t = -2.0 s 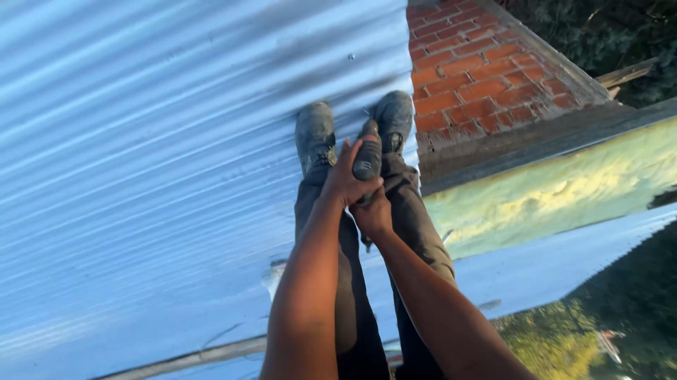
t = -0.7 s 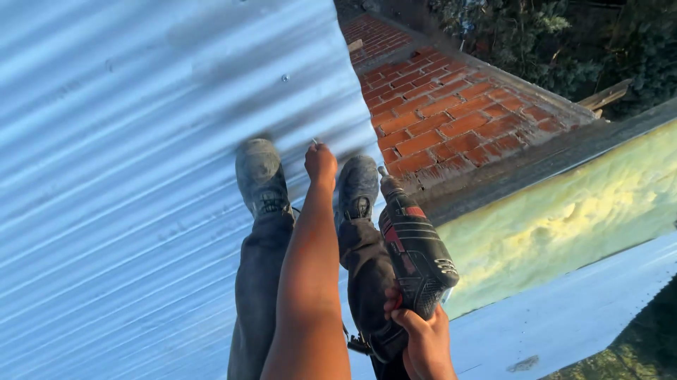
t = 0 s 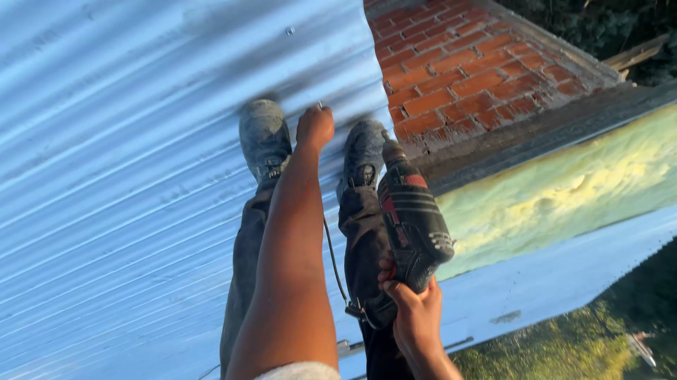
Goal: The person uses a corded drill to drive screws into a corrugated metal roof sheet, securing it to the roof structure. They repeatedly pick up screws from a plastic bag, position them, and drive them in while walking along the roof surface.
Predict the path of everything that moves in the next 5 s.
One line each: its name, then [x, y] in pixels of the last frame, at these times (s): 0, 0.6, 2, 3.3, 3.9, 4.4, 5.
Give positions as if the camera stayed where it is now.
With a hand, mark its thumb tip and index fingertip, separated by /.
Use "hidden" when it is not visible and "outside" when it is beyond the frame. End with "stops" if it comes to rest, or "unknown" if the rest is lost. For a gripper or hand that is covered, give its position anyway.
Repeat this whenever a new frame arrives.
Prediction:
black and red corded drill: [413, 222] [400, 216] [391, 200] [374, 192] [378, 190] [377, 196] [365, 196]
left hand: [323, 122]/[324, 118] [331, 109]/[338, 115] [325, 112]/[338, 116] [359, 121]/[346, 122] [353, 132]/[351, 128] [355, 138]/[361, 144] [370, 177]/[359, 168]
right hand: [385, 288]/[387, 269] [378, 279]/[382, 262] [383, 261]/[385, 237] [364, 244]/[366, 225] [371, 242]/[365, 226] [364, 250]/[363, 231] [342, 142]/[335, 141]

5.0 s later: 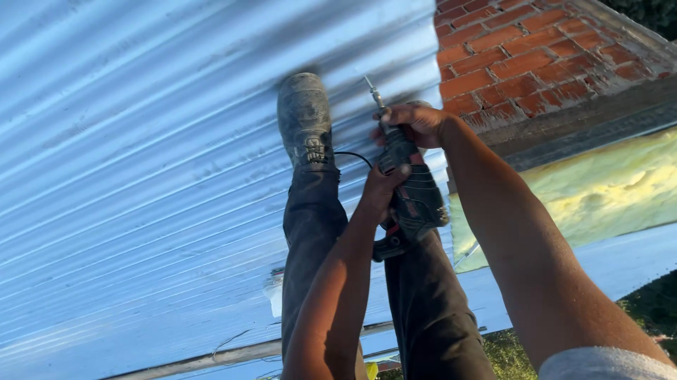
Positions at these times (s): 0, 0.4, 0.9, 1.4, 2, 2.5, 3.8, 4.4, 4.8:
black and red corded drill: [410, 185] [427, 182] [425, 182] [425, 179] [435, 183] [436, 188] [434, 177] [423, 181] [419, 210]
silver roofing screw: [369, 82] [383, 80] [379, 79] [378, 82] [391, 79] [387, 75] [390, 71] [386, 78] [396, 76]
left hand: [419, 165]/[404, 153] [438, 168]/[409, 150] [441, 166]/[411, 151] [447, 166]/[419, 151] [451, 167]/[423, 150] [450, 165]/[420, 152] [447, 168]/[418, 153] [440, 175]/[409, 159] [431, 177]/[420, 176]
right hand: [390, 125]/[382, 122] [385, 126]/[398, 115] [386, 131]/[391, 120] [387, 135]/[387, 129] [395, 124]/[410, 111] [398, 139]/[410, 109] [395, 121]/[410, 112] [387, 77]/[390, 96] [394, 86]/[410, 100]

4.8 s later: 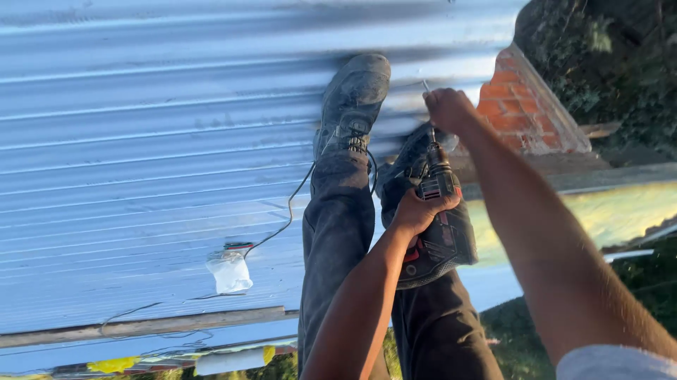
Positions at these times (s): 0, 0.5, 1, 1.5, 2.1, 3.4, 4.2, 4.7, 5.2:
black and red corded drill: [440, 216] [391, 257] [373, 247] [375, 240] [367, 234] [415, 285] [373, 286] [394, 247] [432, 235]
silver roofing screw: [426, 87] [423, 77] [429, 78] [437, 83] [440, 81] hidden hidden [372, 106] [434, 109]
left hand: [476, 191]/[436, 186] [382, 273]/[390, 234] [349, 264]/[372, 239] [352, 244]/[371, 221] [348, 235]/[358, 214] [381, 276]/[377, 262] [339, 135]/[352, 153] [369, 111]/[373, 130] [427, 115]/[426, 127]
right hand: [423, 95]/[430, 113] [421, 92]/[426, 105] [424, 95]/[426, 108] [433, 94]/[437, 109] [432, 112]/[439, 120] [396, 222]/[382, 210] [398, 263]/[367, 244] [403, 317]/[411, 277] [419, 297]/[424, 280]

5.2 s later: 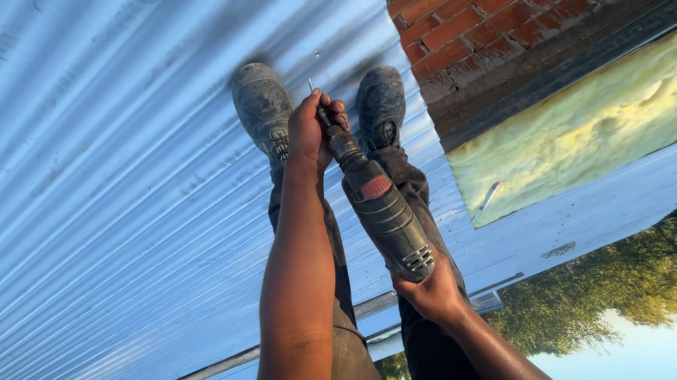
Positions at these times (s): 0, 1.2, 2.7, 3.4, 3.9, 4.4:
black and red corded drill: [381, 206] [365, 149] [362, 149] [355, 148] [356, 149] [342, 146]
silver roofing screw: [311, 85] [325, 63] [322, 60] [325, 60] [313, 61] [313, 61]
left hand: [318, 91]/[325, 102] [323, 67]/[334, 71] [328, 65]/[336, 69] [327, 64]/[339, 69] [359, 114]/[330, 108] [375, 174]/[316, 130]
right hand: [394, 273]/[397, 252] [382, 225]/[394, 184] [372, 221]/[388, 181] [369, 220]/[384, 179] [364, 217]/[382, 177] [349, 206]/[369, 182]

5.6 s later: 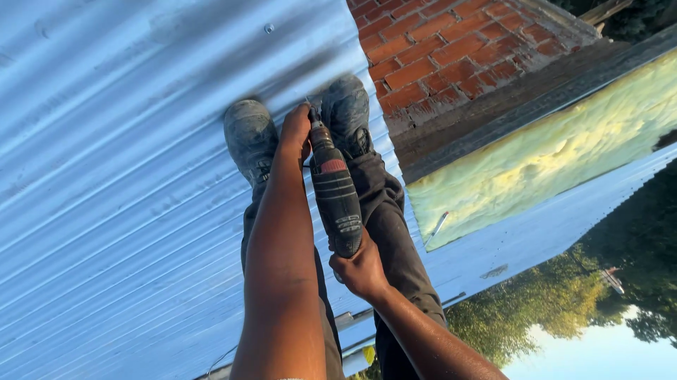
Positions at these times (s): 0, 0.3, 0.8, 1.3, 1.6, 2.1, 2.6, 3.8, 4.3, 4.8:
black and red corded drill: [335, 190] [355, 187] [325, 182] [344, 170] [345, 172] [346, 158] [383, 184] [397, 204] [384, 198] [337, 201]
left hand: [308, 104]/[317, 108] [309, 101]/[322, 106] [316, 108]/[321, 109] [387, 213]/[341, 161] [380, 213]/[352, 165] [379, 195]/[339, 143] [307, 94]/[309, 88] [293, 98]/[286, 105] [299, 90]/[293, 109] [302, 117]/[298, 124]
right hand: [336, 258]/[339, 241] [353, 245]/[356, 233] [338, 253]/[348, 224] [334, 243]/[341, 225] [336, 245]/[341, 228] [348, 233]/[350, 216] [360, 256]/[360, 232] [375, 266]/[381, 253] [370, 265]/[374, 251] [339, 272]/[346, 249]

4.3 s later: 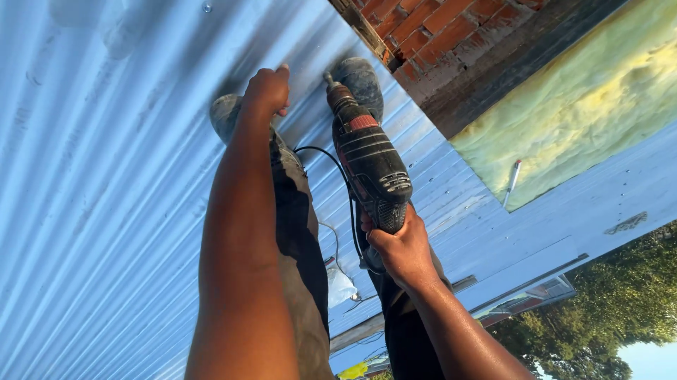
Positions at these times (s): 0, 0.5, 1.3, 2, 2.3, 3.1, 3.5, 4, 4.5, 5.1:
black and red corded drill: [370, 156] [321, 172] [293, 166] [281, 157] [286, 146] [292, 145] [287, 141] stops
left hand: [281, 68]/[285, 90] [280, 95]/[286, 103] [274, 154]/[267, 142] [293, 168]/[257, 146] [313, 167]/[268, 135] [325, 180]/[299, 133] [324, 179]/[291, 135] [315, 181]/[282, 138] [313, 181]/[280, 138] [316, 174]/[282, 135]
right hand: [369, 234]/[371, 218] [338, 246]/[345, 221] [325, 231]/[339, 190] [313, 229]/[329, 186] [314, 218]/[333, 174] [304, 223]/[323, 185] [308, 220]/[329, 184] [305, 222]/[324, 187] [304, 222]/[322, 189] [311, 218]/[328, 186]

